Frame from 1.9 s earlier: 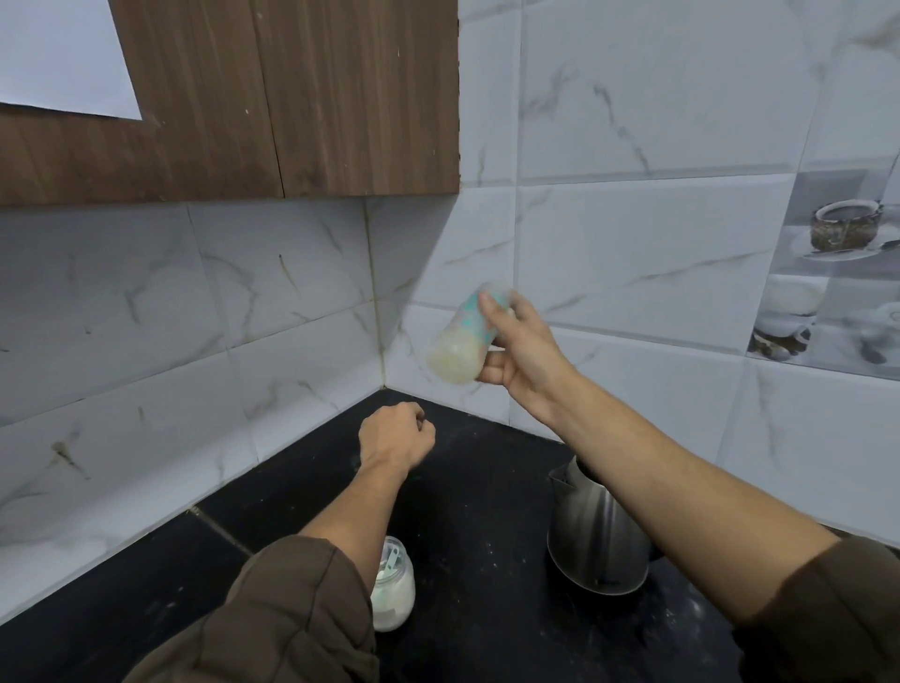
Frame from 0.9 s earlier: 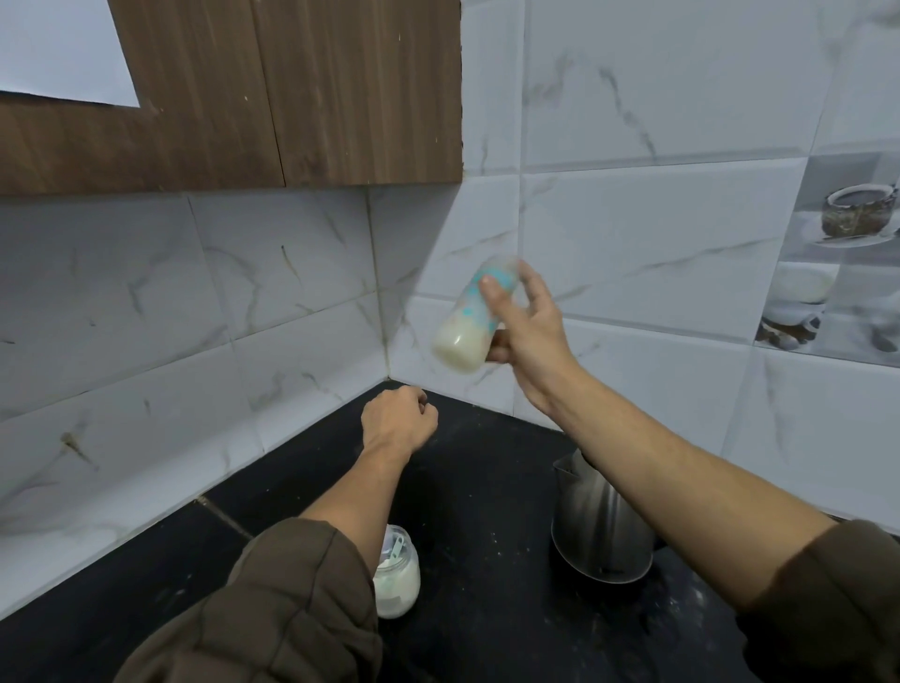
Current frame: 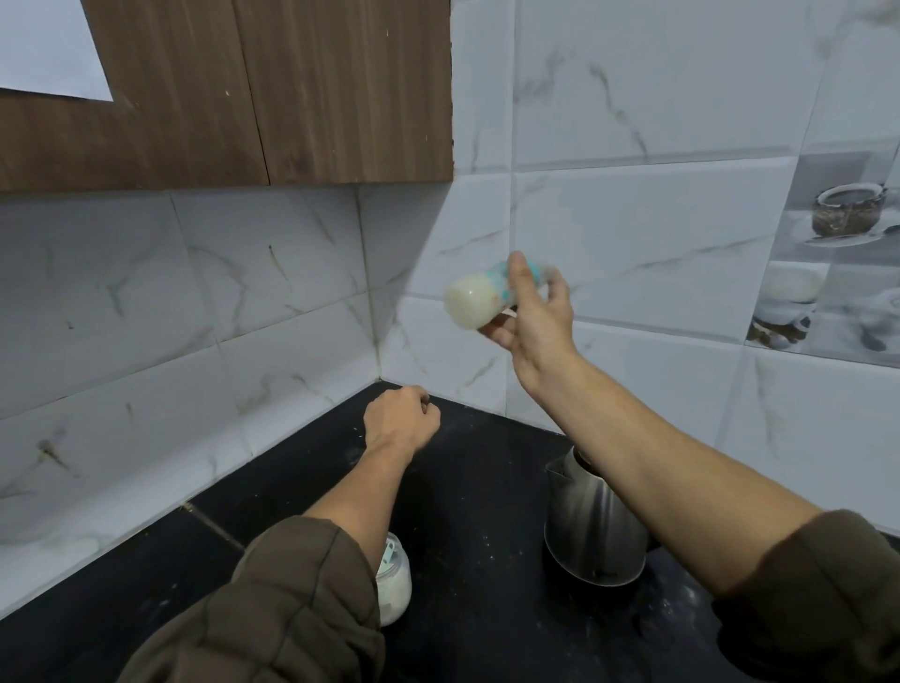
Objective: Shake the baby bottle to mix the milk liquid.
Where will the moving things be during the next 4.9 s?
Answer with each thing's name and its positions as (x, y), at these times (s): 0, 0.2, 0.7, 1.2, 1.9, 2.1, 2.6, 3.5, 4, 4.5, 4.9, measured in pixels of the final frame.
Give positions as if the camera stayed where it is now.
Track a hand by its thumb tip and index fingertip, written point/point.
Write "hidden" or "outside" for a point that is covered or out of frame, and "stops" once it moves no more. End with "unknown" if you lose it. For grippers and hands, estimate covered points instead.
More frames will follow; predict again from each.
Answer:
baby bottle with teal collar: (495, 292) (463, 320) (458, 326) (473, 311) (451, 330) (488, 298) (497, 301) (459, 332) (452, 343) (466, 335) (465, 321)
right hand: (510, 260)/(534, 265) (470, 281)/(485, 272) (467, 283)/(486, 273) (484, 275)/(508, 271) (455, 291)/(476, 279) (502, 265)/(519, 276) (510, 271)/(529, 282) (465, 296)/(480, 292) (455, 307)/(473, 293) (481, 291)/(494, 295) (480, 281)/(493, 289)

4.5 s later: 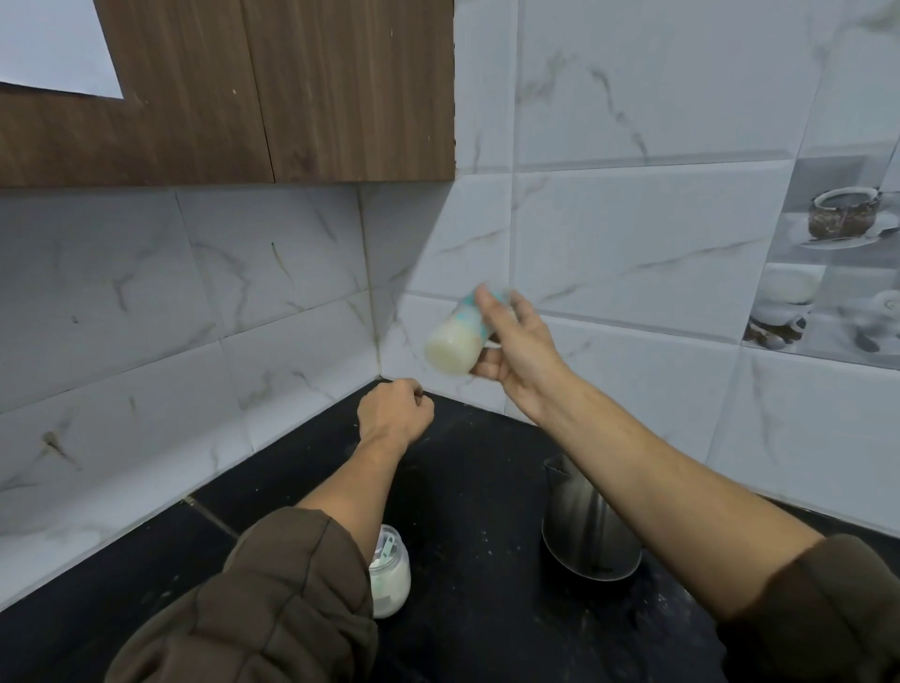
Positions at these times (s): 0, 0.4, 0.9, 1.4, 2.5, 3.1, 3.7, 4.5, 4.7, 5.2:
baby bottle with teal collar: (467, 332) (466, 319) (489, 306) (470, 317) (488, 308) (451, 348) (464, 335) (476, 322) (461, 339) (470, 332)
right hand: (483, 290)/(495, 294) (481, 280)/(494, 288) (499, 273)/(510, 289) (473, 283)/(475, 295) (502, 272)/(509, 290) (452, 304)/(453, 314) (471, 292)/(488, 305) (489, 282)/(509, 289) (464, 298)/(483, 299) (482, 287)/(511, 281)

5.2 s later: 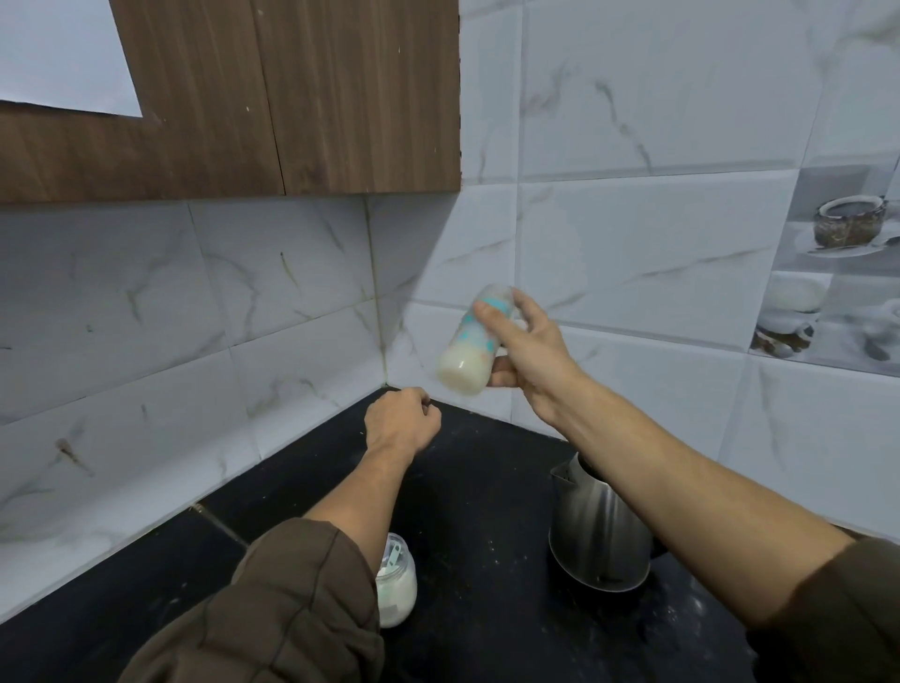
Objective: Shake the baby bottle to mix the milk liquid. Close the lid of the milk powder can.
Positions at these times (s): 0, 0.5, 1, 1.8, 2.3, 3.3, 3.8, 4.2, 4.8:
baby bottle with teal collar: (475, 341) (508, 316) (486, 384) (494, 529) (495, 572) (463, 581) stops
round lavender jar lid: hidden hidden hidden (364, 546) (364, 546) (364, 546) (365, 552) (360, 551) (356, 477)
left hand: (426, 403)/(424, 399) (416, 406)/(415, 402) (454, 427)/(456, 412) (487, 563)/(483, 537) (478, 597)/(482, 564) (322, 500)/(327, 488) (313, 503)/(320, 495) (307, 511)/(313, 503) (325, 514)/(336, 504)
right hand: (487, 296)/(516, 290) (515, 286)/(535, 292) (468, 370)/(497, 346) (484, 545)/(496, 499) (485, 589)/(500, 541) (364, 514)/(368, 496) (342, 556)/(365, 516) (353, 572)/(368, 534) (343, 500)/(365, 474)

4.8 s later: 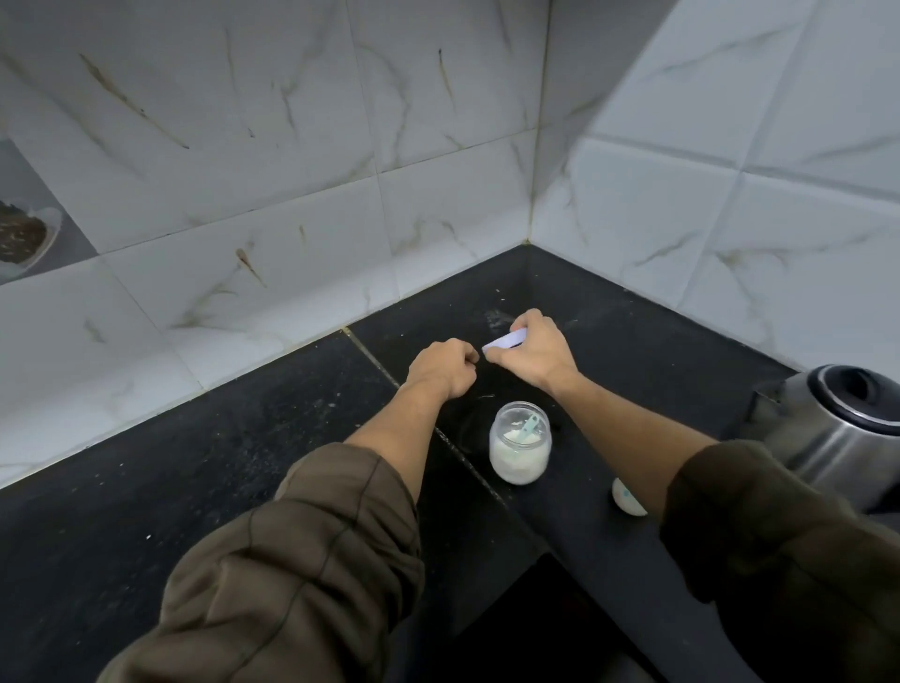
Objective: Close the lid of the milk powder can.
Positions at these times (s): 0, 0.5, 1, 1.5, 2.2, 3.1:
round lavender jar lid: (506, 341) (516, 399) (519, 420) stops
left hand: (467, 369)/(477, 361) (485, 436)/(488, 412) (519, 474)/(501, 422) (528, 472)/(509, 424) (534, 472)/(509, 418) (531, 472)/(509, 425)
right hand: (489, 361)/(514, 339) (502, 426)/(537, 410) (507, 449)/(524, 399) (495, 425)/(546, 408) (504, 403)/(540, 395) (517, 434)/(533, 416)

